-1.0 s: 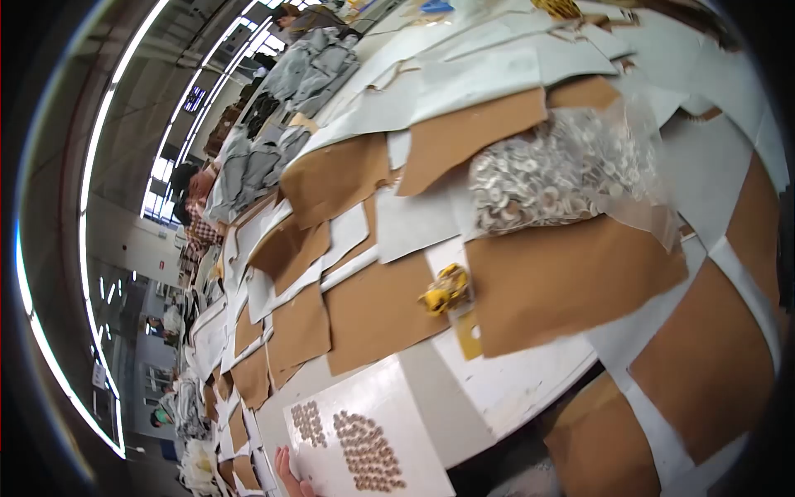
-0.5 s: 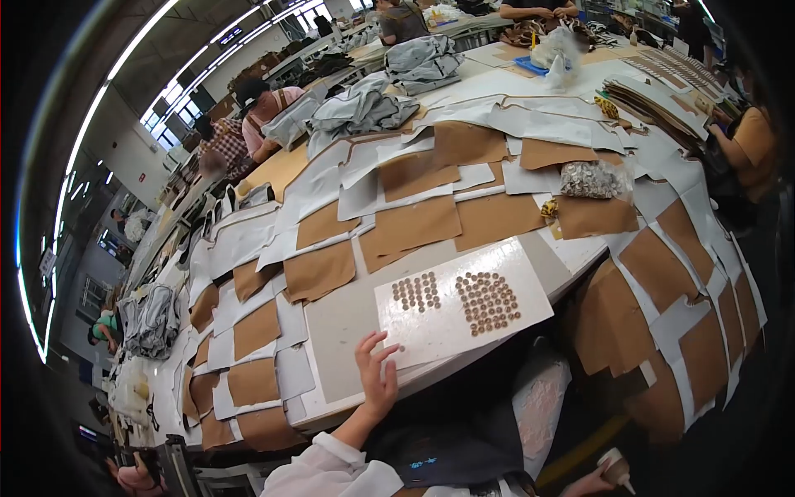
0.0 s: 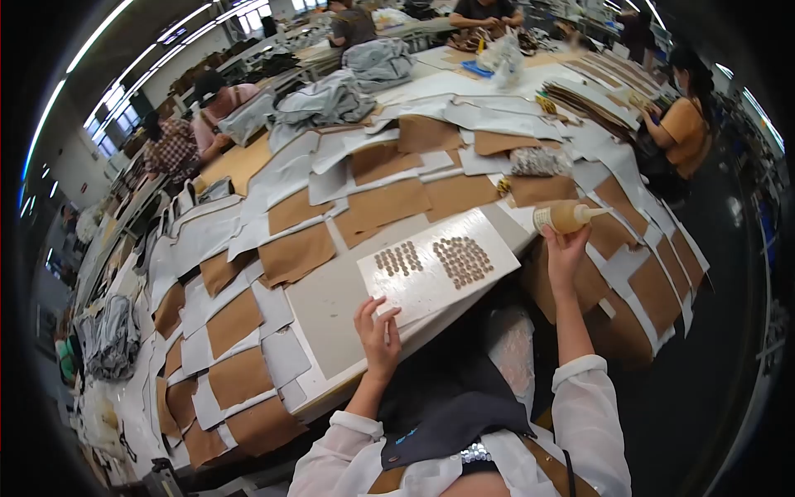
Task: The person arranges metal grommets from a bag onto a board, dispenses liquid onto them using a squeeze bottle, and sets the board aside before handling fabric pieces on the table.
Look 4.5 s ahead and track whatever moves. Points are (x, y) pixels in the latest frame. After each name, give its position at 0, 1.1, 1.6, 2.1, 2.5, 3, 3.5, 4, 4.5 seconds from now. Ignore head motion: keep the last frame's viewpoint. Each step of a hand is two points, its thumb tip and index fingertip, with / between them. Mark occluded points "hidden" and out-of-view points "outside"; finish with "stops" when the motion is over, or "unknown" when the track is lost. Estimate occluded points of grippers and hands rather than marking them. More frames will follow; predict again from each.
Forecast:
amber squeeze bottle: (565, 217) (522, 206) stops
brown and white fabric piece: (620, 276) (620, 276) (620, 276) (620, 276) (620, 276) (618, 273) (631, 274) (638, 277) (631, 284)
left hand: (391, 321)/(397, 313) (398, 342)/(394, 337) unknown
right hand: (546, 230)/(575, 213) (522, 318)/(508, 297) (771, 314)/(777, 223) (752, 282)/(750, 254) (663, 263)/(660, 255) (621, 266)/(618, 258) (655, 288)/(658, 285) (665, 315)/(677, 306) (658, 356)/(650, 358)

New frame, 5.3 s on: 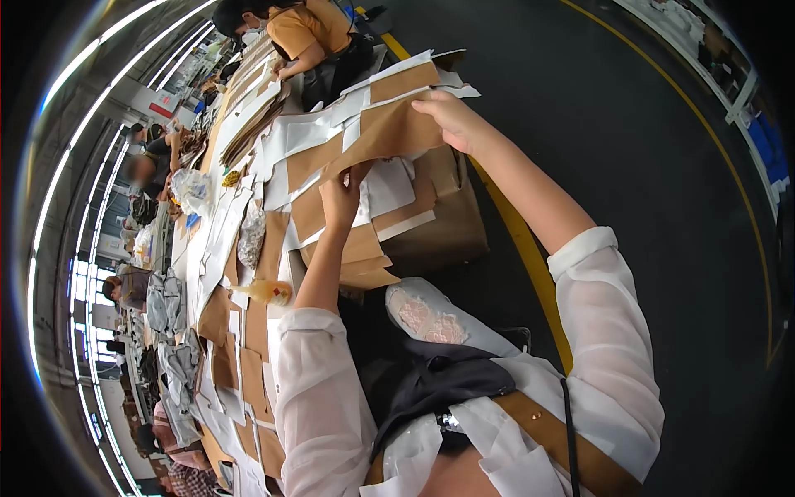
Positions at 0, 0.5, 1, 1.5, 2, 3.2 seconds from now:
brown and white fabric piece: (379, 139) (373, 211) (361, 205) (360, 182) (365, 196) (401, 188)
left hand: (355, 172)/(353, 166) (353, 285)/(358, 291) (329, 275)/(339, 272) (294, 250)/(296, 244) (323, 287)/(324, 275) (355, 280)/(353, 277)
right hand: (412, 102)/(405, 101) (462, 178)/(452, 179) (452, 150)/(435, 151) (429, 93)/(409, 92) (450, 144)/(434, 144) (470, 290)/(465, 299)

